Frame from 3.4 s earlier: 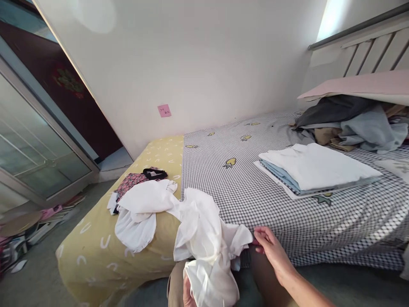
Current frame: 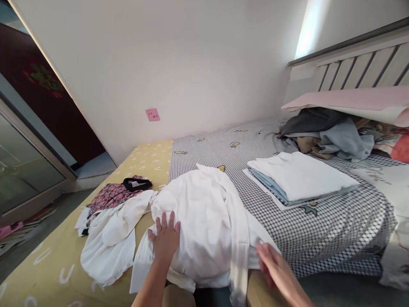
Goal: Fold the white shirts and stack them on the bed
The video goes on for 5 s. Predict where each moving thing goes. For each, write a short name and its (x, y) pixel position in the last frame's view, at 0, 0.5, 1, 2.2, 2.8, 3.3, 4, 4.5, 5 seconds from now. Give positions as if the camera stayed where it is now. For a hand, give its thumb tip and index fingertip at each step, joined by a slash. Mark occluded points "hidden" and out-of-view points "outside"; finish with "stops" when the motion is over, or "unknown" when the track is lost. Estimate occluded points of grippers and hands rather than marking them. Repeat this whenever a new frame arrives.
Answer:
white long-sleeved shirt: (201, 223) (208, 219) (213, 221) (212, 207) (213, 217) (216, 226) (217, 227) (219, 229) (222, 232)
left hand: (176, 223)/(172, 214) (175, 222)/(170, 213) (174, 221)/(169, 212) (171, 219)/(169, 211) (172, 217)/(169, 211) (147, 237)/(137, 230) (120, 199)/(114, 195) (175, 278)/(160, 277) (175, 286)/(176, 283)
right hand: (255, 243)/(259, 258) (281, 173)/(278, 170) (274, 242)/(281, 243) (236, 163)/(239, 161) (227, 212)/(223, 203) (228, 211)/(225, 202) (229, 210)/(225, 201) stops

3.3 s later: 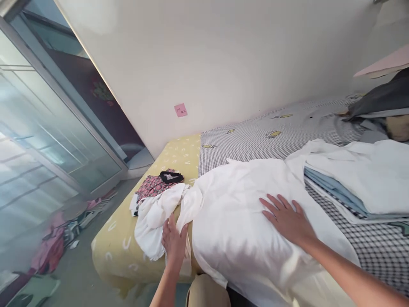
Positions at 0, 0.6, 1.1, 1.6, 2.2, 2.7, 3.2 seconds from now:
white long-sleeved shirt: (251, 226) (253, 228) (253, 229) (257, 233) (252, 235) (255, 240) (255, 240)
left hand: (182, 225)/(173, 217) (158, 190)/(153, 185) (208, 266)/(194, 261) (208, 274)/(209, 271) (204, 266)/(206, 263) (205, 265)/(207, 255) (206, 263)/(205, 254)
right hand: (266, 211)/(261, 201) (266, 211)/(262, 200) (268, 210)/(264, 199) (268, 210)/(266, 200) (269, 209)/(265, 199) (345, 250)/(337, 242) (356, 283)/(342, 271)

